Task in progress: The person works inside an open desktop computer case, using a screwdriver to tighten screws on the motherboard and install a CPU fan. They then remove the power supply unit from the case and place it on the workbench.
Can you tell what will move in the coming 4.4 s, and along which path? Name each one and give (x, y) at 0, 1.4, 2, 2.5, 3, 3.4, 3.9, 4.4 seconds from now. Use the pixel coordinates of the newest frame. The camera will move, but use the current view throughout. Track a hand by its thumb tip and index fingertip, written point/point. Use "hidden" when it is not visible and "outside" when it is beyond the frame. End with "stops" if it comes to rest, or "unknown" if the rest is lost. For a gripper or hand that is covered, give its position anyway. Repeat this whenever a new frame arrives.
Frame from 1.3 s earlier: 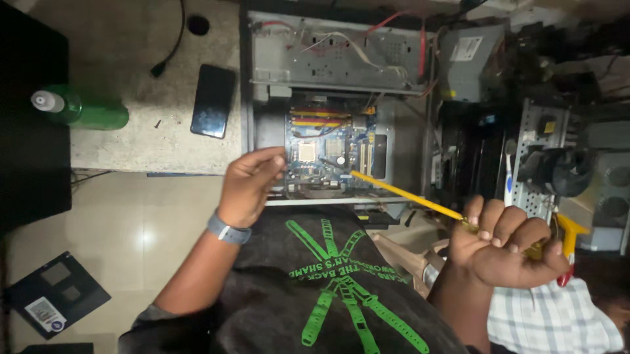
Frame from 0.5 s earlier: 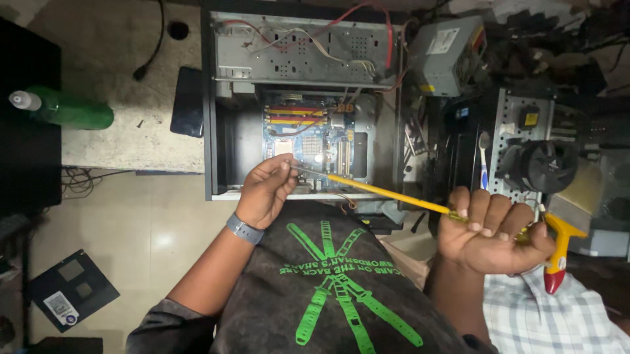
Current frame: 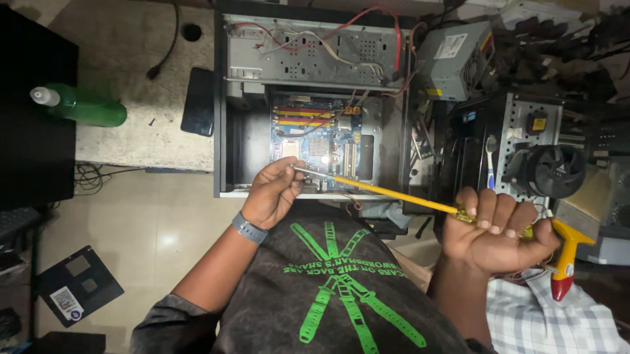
long yellow screwdriver: (418, 201) (347, 194) (358, 180) (360, 169) (359, 167) (357, 168) (343, 156) (321, 145)
small silver screw: (293, 167) (256, 154) (279, 127) (288, 111) (291, 110) (288, 118) hidden hidden
left hand: (289, 169)/(296, 160) (257, 161)/(261, 149) (262, 145)/(260, 138) (263, 135)/(260, 130) (260, 140)/(256, 135) (258, 144)/(254, 143) (273, 176)/(273, 169) (278, 185)/(279, 173)
right hand: (550, 223)/(505, 242) (396, 220)/(401, 212) (401, 211)/(406, 205) (399, 202)/(405, 198) (398, 201)/(405, 196) (397, 199)/(404, 193) (372, 175)/(381, 165) (344, 160)/(353, 152)

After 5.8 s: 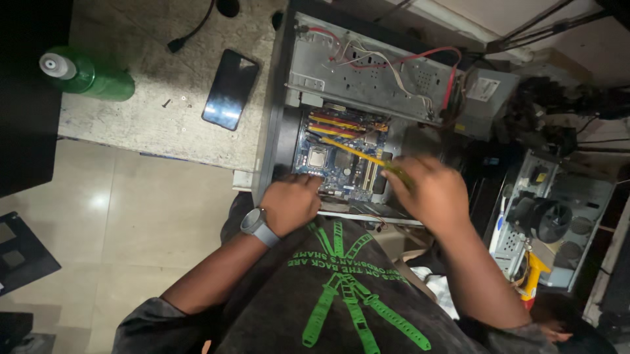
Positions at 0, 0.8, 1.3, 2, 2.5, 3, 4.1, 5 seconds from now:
long yellow screwdriver: (369, 158) (363, 120) (359, 128) (356, 124) (355, 126) (361, 121) (361, 126) (367, 124)
left hand: (315, 196)/(316, 184) (342, 133)/(338, 117) (337, 137)/(337, 122) (335, 130)/(333, 116) (339, 133)/(337, 117) (338, 135)/(342, 117) (336, 126)/(342, 119) (333, 127)/(350, 115)
right hand: (385, 175)/(393, 166) (339, 121)/(377, 126) (355, 133)/(372, 120) (338, 114)/(375, 125) (351, 114)/(381, 120) (360, 108)/(388, 118) (366, 124)/(373, 98) (377, 125)/(380, 104)

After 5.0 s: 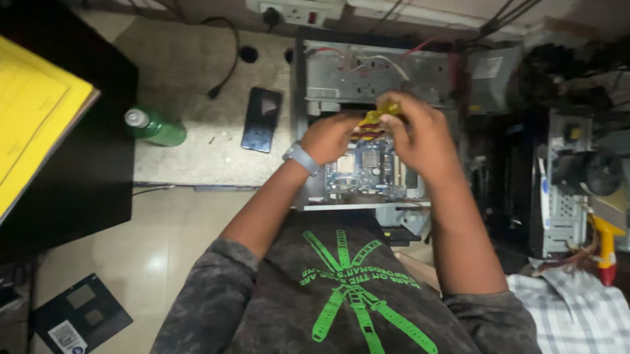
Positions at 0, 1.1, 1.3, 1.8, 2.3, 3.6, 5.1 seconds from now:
long yellow screwdriver: (378, 116) (409, 163) (429, 176) (475, 193) (468, 200) (470, 183) (417, 195)
small silver screw: hidden hidden hidden (233, 152) hidden (363, 161) (345, 148)
left hand: (351, 131)/(364, 119) (212, 157)/(210, 151) (218, 151)/(214, 148) (228, 155)/(227, 154) (337, 153)/(340, 148) (362, 165)/(365, 157) (347, 156)/(354, 147)
right hand: (387, 115)/(386, 98) (431, 172)/(434, 167) (454, 190)/(460, 182) (514, 212)/(517, 206) (548, 216)/(537, 210) (538, 192)/(529, 187) (458, 223)/(467, 211)

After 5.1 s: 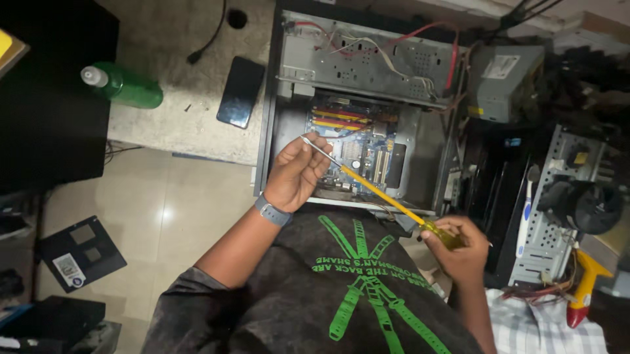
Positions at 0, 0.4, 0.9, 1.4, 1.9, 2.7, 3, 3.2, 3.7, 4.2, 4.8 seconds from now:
long yellow screwdriver: (386, 198) (393, 196) (456, 220) (432, 204) (428, 207) (426, 209) (426, 206) (425, 208) (425, 209) (404, 211) (407, 205)
small silver screw: (304, 139) (314, 131) hidden hidden hidden hidden hidden hidden hidden hidden hidden
left hand: (306, 148)/(314, 138) (315, 152)/(323, 144) (307, 172)/(320, 157) (310, 177)/(318, 163) (311, 178)/(319, 163) (311, 179)/(319, 164) (310, 177)/(318, 164) (310, 177)/(319, 163) (310, 177)/(319, 164) (314, 178)/(322, 163) (394, 213)/(391, 201)
right hand: (425, 234)/(437, 223) (432, 235)/(446, 225) (493, 251)/(514, 243) (460, 226)/(467, 214) (451, 224)/(449, 209) (458, 228)/(446, 206) (446, 219)/(447, 209) (445, 222)/(446, 210) (450, 225)/(452, 210) (427, 242)/(418, 222) (402, 194)/(423, 185)

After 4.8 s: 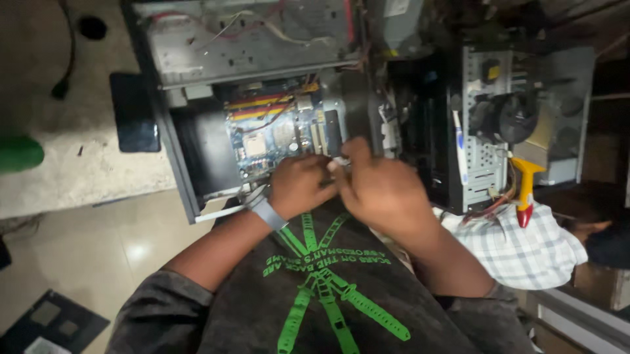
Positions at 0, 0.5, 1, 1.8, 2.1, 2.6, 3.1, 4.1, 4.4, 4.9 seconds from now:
long yellow screwdriver: (345, 176) (344, 171) (333, 172) (316, 173) (318, 178) (317, 186) (323, 183) (340, 177) stops
left hand: (340, 184)/(335, 173) (333, 187)/(339, 162) (334, 182)/(341, 161) (320, 182)/(319, 154) (311, 185)/(309, 145) (306, 190)/(304, 144) (313, 186)/(307, 147) (337, 188)/(341, 160) (331, 179)/(333, 147) (335, 175)/(333, 154)
right hand: (334, 168)/(351, 152) (338, 188)/(346, 160) (352, 188)/(344, 169) (310, 191)/(322, 168) (325, 185)/(310, 166) (330, 189)/(309, 169) (324, 196)/(319, 169) (329, 194)/(341, 167) (349, 198)/(342, 175) (342, 183)/(344, 166)

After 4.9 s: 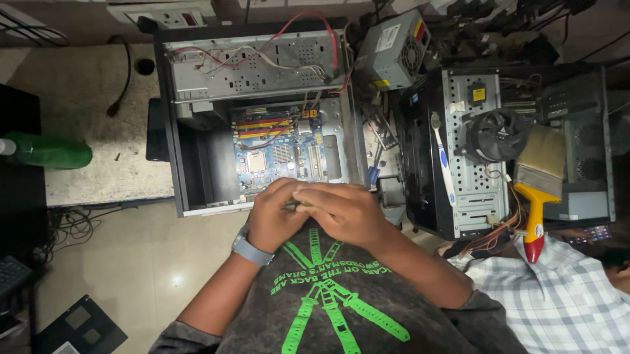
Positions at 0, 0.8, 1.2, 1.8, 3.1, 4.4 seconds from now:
long yellow screwdriver: (311, 205) (310, 199) (310, 201) (218, 226) (105, 168) (70, 166)
left hand: (310, 203)/(306, 184) (312, 205)/(315, 189) (312, 206)/(316, 187) (252, 214)/(273, 206) (115, 181)/(117, 182) (189, 186)/(182, 175)
right hand: (303, 209)/(300, 192) (307, 207)/(304, 187) (302, 214)/(302, 185) (279, 254)/(265, 253) (275, 241)/(275, 236) (309, 175)/(311, 172)

